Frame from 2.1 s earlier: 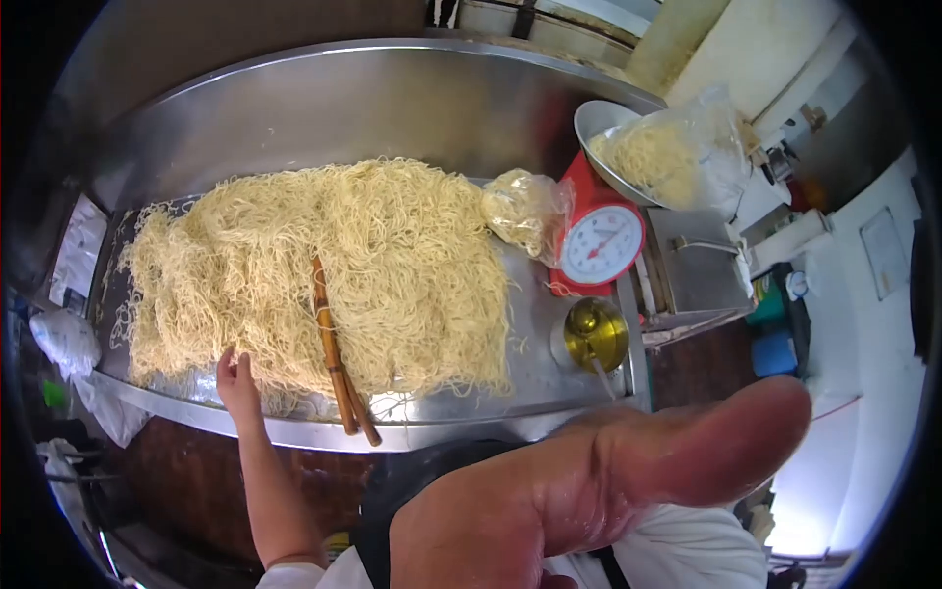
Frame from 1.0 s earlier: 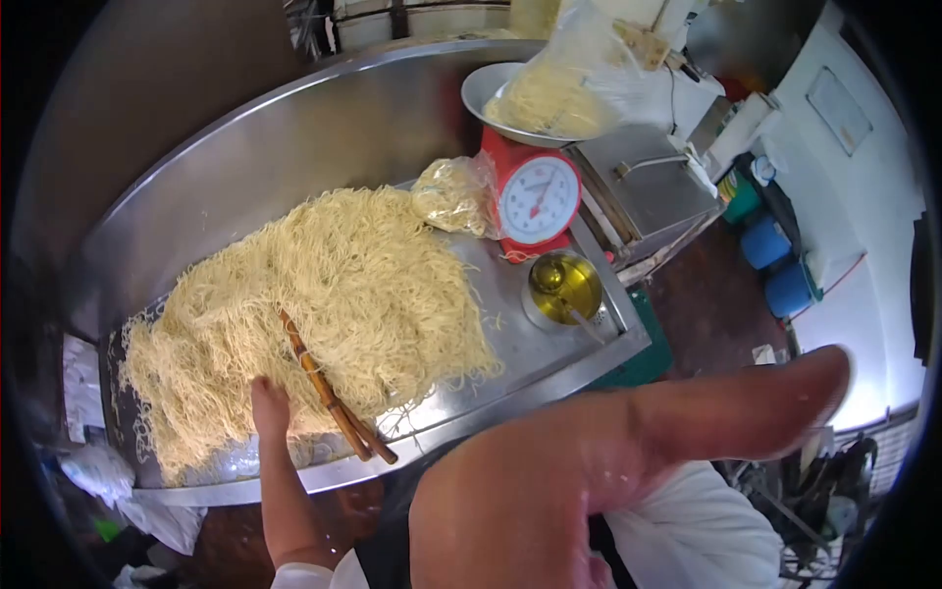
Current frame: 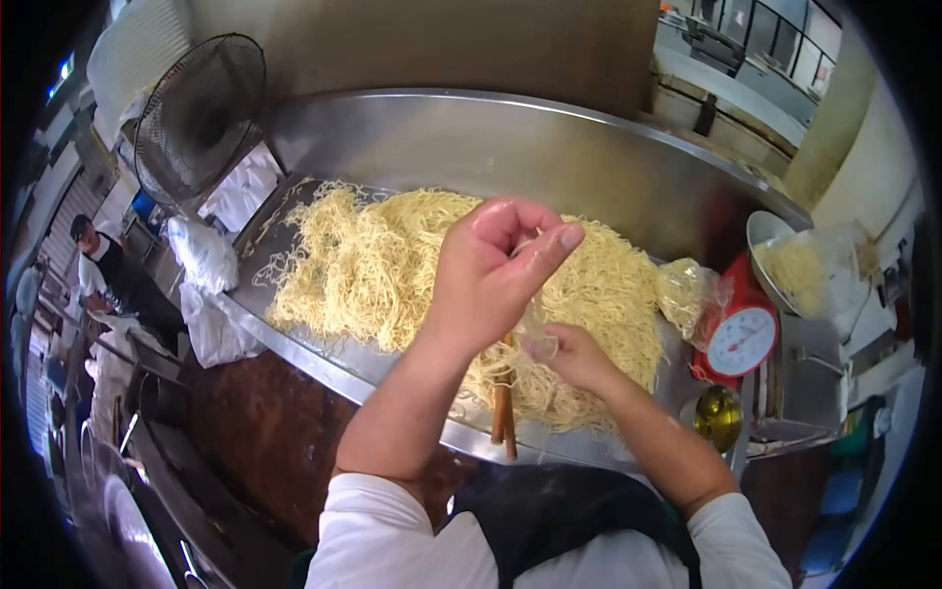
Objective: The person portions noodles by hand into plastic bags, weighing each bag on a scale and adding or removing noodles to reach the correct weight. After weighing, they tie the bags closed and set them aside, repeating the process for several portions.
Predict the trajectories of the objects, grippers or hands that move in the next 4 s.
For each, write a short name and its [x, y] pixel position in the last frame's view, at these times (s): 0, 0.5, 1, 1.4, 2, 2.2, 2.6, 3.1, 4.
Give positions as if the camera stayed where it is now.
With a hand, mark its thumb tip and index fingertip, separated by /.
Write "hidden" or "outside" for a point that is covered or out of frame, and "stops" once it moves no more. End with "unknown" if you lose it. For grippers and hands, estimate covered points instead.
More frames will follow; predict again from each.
clear plastic bag of noodles: [807, 272] [807, 272] [807, 272] [807, 272] [811, 270] [806, 267] [807, 265] [796, 260] [628, 429]
small handful of noodles: [533, 346] [612, 313] [773, 315] [899, 266] [868, 261] hidden hidden hidden hidden
left hand: [570, 233]/[555, 232] [609, 275]/[607, 254] [548, 312]/[547, 316] [504, 320]/[491, 310] [834, 242]/[823, 223] [834, 234]/[827, 218] [823, 241]/[813, 225] [815, 245]/[809, 232] [607, 404]/[619, 391]
right hand: [525, 348]/[523, 342] [613, 299]/[604, 303] [781, 288]/[761, 284] unknown

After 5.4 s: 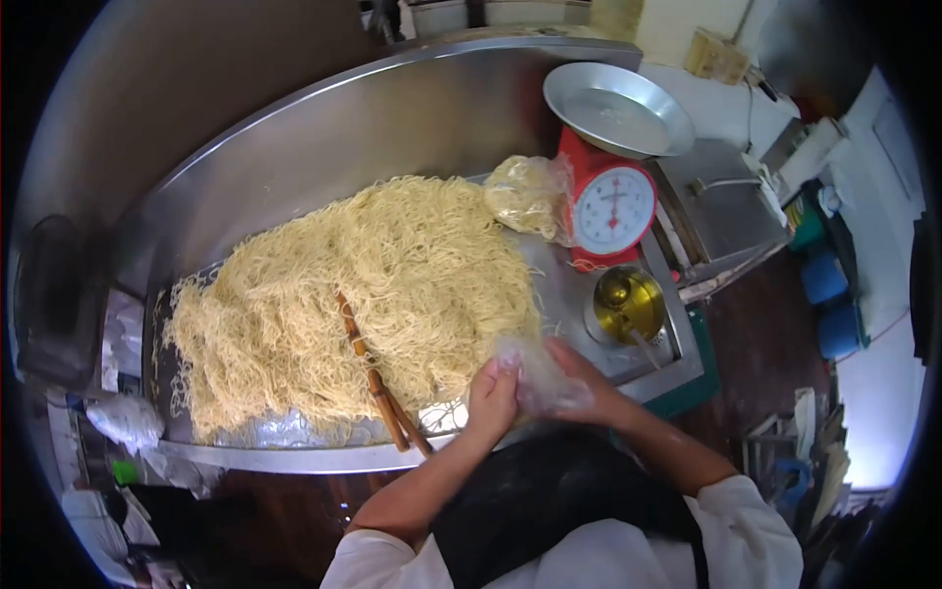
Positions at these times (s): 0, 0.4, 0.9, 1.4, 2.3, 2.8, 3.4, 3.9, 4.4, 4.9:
clear plastic bag of noodles: [533, 386] [524, 382] [538, 365] [547, 354] [548, 348] [561, 329] [534, 313] [534, 315] [555, 315] [557, 312]
left hand: [510, 357]/[522, 366] [523, 370]/[520, 354] [535, 364]/[531, 353] [527, 355]/[528, 341] [531, 319]/[525, 321] [525, 311]/[537, 318] [552, 329]/[506, 287] [538, 313]/[502, 285] [551, 318]/[532, 288] [545, 319]/[536, 285]
right hand: [539, 386]/[546, 335] [532, 381]/[528, 365] [535, 346]/[534, 328] [543, 336]/[541, 322] [631, 314]/[614, 311] [600, 323]/[578, 298] [513, 310]/[509, 294] [503, 311]/[496, 300] [542, 307]/[543, 313] [565, 336]/[575, 331]

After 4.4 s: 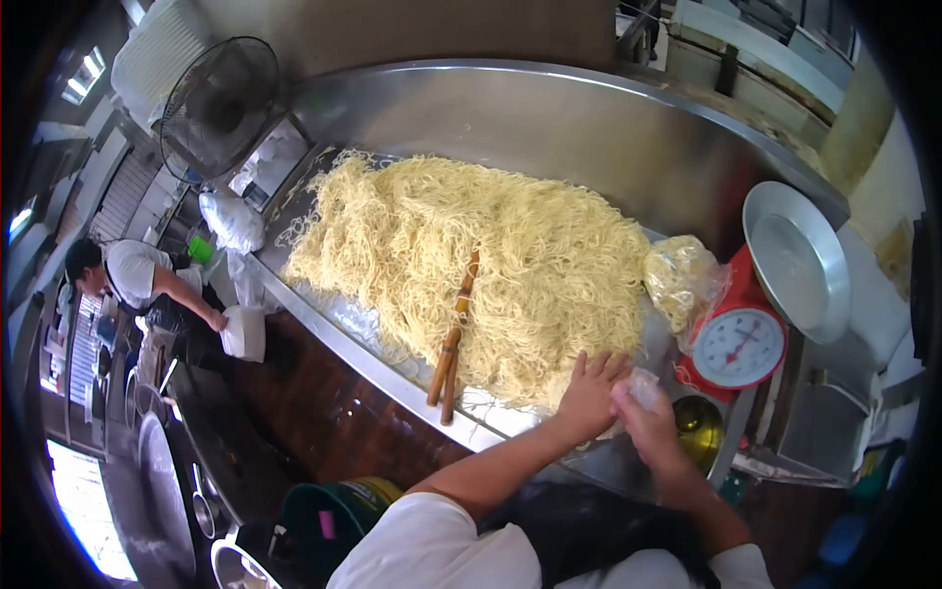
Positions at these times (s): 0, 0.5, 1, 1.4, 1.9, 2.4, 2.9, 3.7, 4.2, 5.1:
clear plastic bag of noodles: [624, 401] [629, 399] [644, 397] [650, 391] [660, 380] [651, 367] [671, 363] [662, 360] [653, 357] [646, 361]
left hand: [621, 399]/[627, 364] [617, 396]/[632, 364] [622, 397]/[617, 406] [627, 386]/[632, 381] [634, 369]/[651, 353] [636, 372]/[664, 360] [635, 368]/[644, 358] [637, 374]/[635, 367] [634, 389]/[642, 377] [644, 389]/[625, 392]
right hand: [617, 387]/[615, 392] [617, 422]/[629, 425] [618, 403]/[603, 417] [634, 402]/[636, 409] [651, 369]/[645, 371] [654, 364]/[673, 335] [644, 377]/[669, 340] [652, 389]/[652, 386] [644, 392]/[649, 395] [629, 391]/[630, 401]

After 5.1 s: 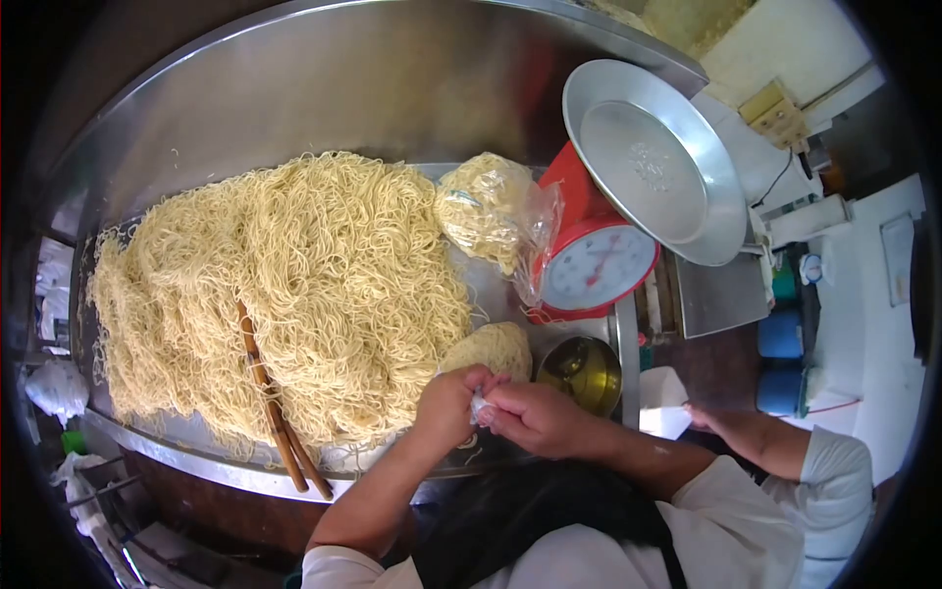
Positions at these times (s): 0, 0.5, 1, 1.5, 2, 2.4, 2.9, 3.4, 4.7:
clear plastic bag of noodles: [490, 359] [499, 358] [476, 434] outside outside outside hidden hidden hidden
left hand: [503, 381]/[484, 392] [499, 376]/[486, 383] [483, 446]/[470, 469] outside outside outside [133, 539]/[129, 533] [50, 418]/[46, 419] unknown
right hand: [486, 416]/[495, 417] [485, 416]/[488, 412] [508, 496]/[505, 488] [423, 577]/[423, 575] outside outside [147, 525]/[149, 516] [118, 443]/[122, 437] [63, 407]/[64, 393]

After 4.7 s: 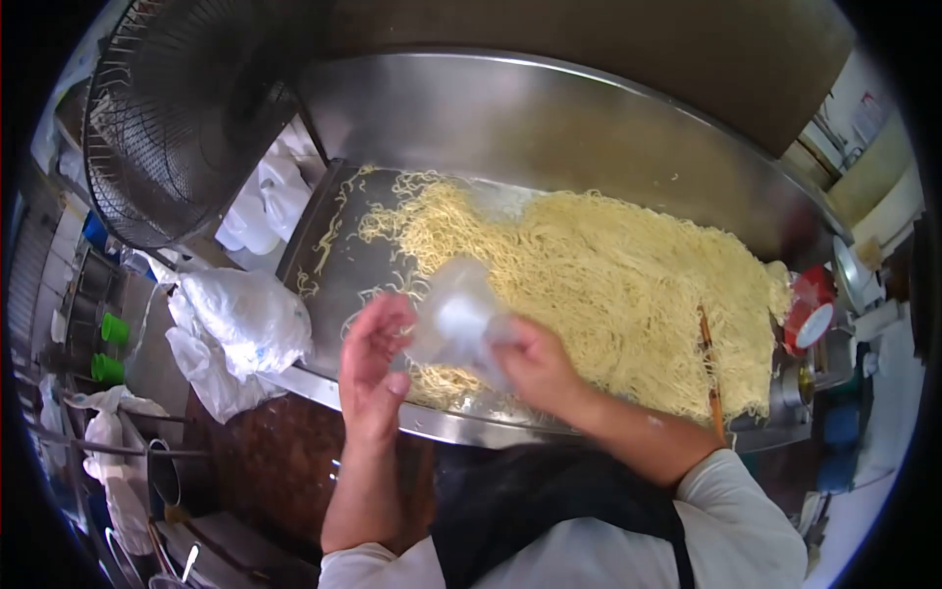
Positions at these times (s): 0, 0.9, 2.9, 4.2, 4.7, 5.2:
clear plastic bag: [459, 321] [376, 371] [380, 359] [499, 321] [448, 381] [449, 384]
large clump of noodles: hidden [472, 360] [532, 307] [481, 324] [482, 401] [486, 399]
left hand: [412, 363]/[393, 307] [309, 334]/[317, 336] [336, 305]/[330, 299] [532, 369]/[510, 340] [466, 380]/[474, 377] [471, 386]/[479, 382]
right hand: [482, 350]/[475, 329] [485, 399]/[480, 340] [579, 329]/[582, 298] [481, 346]/[465, 311] [476, 253]/[477, 252] [468, 216]/[472, 223]

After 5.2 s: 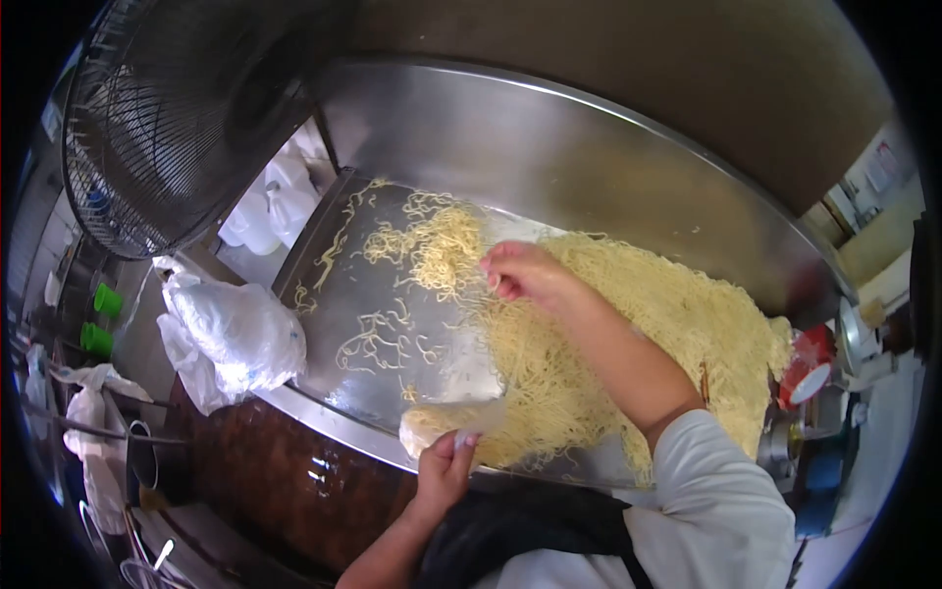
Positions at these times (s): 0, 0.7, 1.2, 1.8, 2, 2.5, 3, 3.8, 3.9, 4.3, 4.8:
clear plastic bag: [446, 427] [476, 439] [471, 439] [471, 439] [471, 439] [471, 439] [471, 439] [471, 439] [475, 436] [474, 432] [512, 423]
wide flat noodle strip: [483, 274] [839, 302] [670, 322] [761, 280] [785, 329] [858, 403] [862, 386] hidden hidden hidden hidden
left hand: [470, 435]/[477, 431] [496, 428]/[481, 411] [521, 231]/[528, 244] [787, 245]/[781, 258] [811, 310]/[805, 272] [675, 400]/[672, 398] [647, 405]/[640, 397] [539, 465]/[525, 435] [515, 458]/[504, 428] [466, 421]/[461, 413] [513, 407]/[514, 399]
right hand: [485, 261]/[489, 267] [884, 309]/[870, 312] [788, 391]/[770, 389] [777, 295]/[755, 292] [802, 327]/[785, 324] [870, 397]/[866, 389] [878, 376]/[876, 374] [721, 384]/[724, 370] [682, 404]/[683, 387] [563, 430]/[556, 409] [519, 448]/[512, 440]

